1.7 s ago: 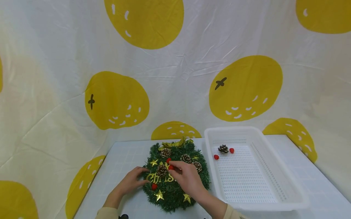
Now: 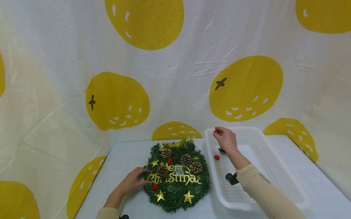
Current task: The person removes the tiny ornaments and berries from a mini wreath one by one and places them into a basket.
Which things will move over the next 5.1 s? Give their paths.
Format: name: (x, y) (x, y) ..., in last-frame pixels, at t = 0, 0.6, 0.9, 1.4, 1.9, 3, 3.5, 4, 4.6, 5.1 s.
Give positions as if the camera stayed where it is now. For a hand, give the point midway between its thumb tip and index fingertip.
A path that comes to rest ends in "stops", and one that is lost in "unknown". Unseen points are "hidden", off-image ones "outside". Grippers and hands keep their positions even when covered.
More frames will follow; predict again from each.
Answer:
small red berry ornament: (216, 132) (229, 137) (232, 142) (233, 145) hidden hidden (242, 160) stops
right hand: (215, 131) (229, 137) (232, 142) (235, 145) (235, 146) (216, 132) (195, 134) (175, 145) (165, 157) (161, 163)

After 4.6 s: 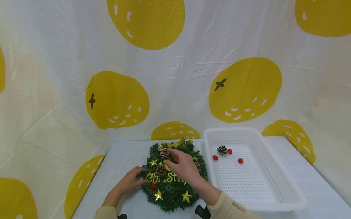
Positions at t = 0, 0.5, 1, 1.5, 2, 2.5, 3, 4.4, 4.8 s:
small brown pine cone: (161, 170) (161, 170) (161, 170) (161, 169) (161, 168) (161, 168) (161, 169) (171, 146) (179, 137)
right hand: (164, 156) (160, 162) (159, 166) (158, 168) (158, 169) (158, 169) (157, 170) (166, 146) (175, 135)

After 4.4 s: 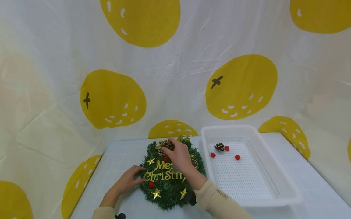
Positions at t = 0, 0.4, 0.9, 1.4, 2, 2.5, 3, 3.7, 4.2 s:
small brown pine cone: (168, 145) (176, 135) (193, 123) (213, 125) (229, 136) (232, 141) (234, 142) (234, 144) (234, 145)
right hand: (163, 144) (172, 134) (190, 121) (212, 122) (230, 136) (233, 142) (236, 143) (227, 132) (202, 125)

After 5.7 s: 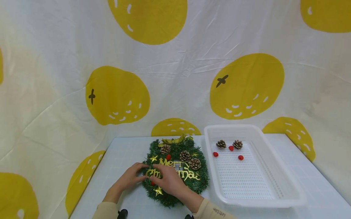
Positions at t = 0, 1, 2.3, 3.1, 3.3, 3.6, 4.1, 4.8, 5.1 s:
small red berry ornament: (152, 183) (154, 181) (153, 182) (158, 171) (161, 165) (165, 157) (172, 146) (187, 131) (196, 127)
right hand: (149, 173) (150, 183) (149, 185) (156, 172) (158, 165) (163, 158) (169, 146) (185, 130) (193, 127)

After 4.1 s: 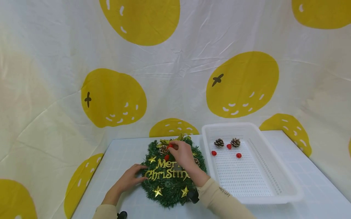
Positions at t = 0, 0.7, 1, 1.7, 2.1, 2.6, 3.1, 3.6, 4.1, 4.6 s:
small red berry ornament: (170, 147) (184, 131) (193, 127) (209, 127) (217, 129) (221, 136) (225, 144) (230, 153) stops
right hand: (167, 147) (182, 130) (190, 127) (208, 127) (216, 130) (220, 137) (221, 138) (220, 131) (211, 126) (190, 127)

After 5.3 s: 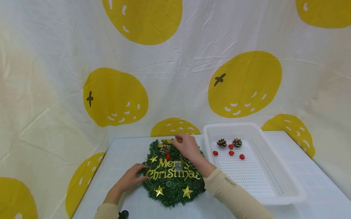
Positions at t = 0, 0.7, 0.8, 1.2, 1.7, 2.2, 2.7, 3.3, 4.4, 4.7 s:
small red berry ornament: (168, 157) (168, 157) (168, 157) (168, 155) (168, 156) (169, 157) (169, 157) (169, 155) (172, 139) (178, 134)
right hand: (172, 139) (166, 151) (166, 152) (166, 155) (166, 156) (166, 157) (166, 159) (166, 157) (169, 139) (174, 134)

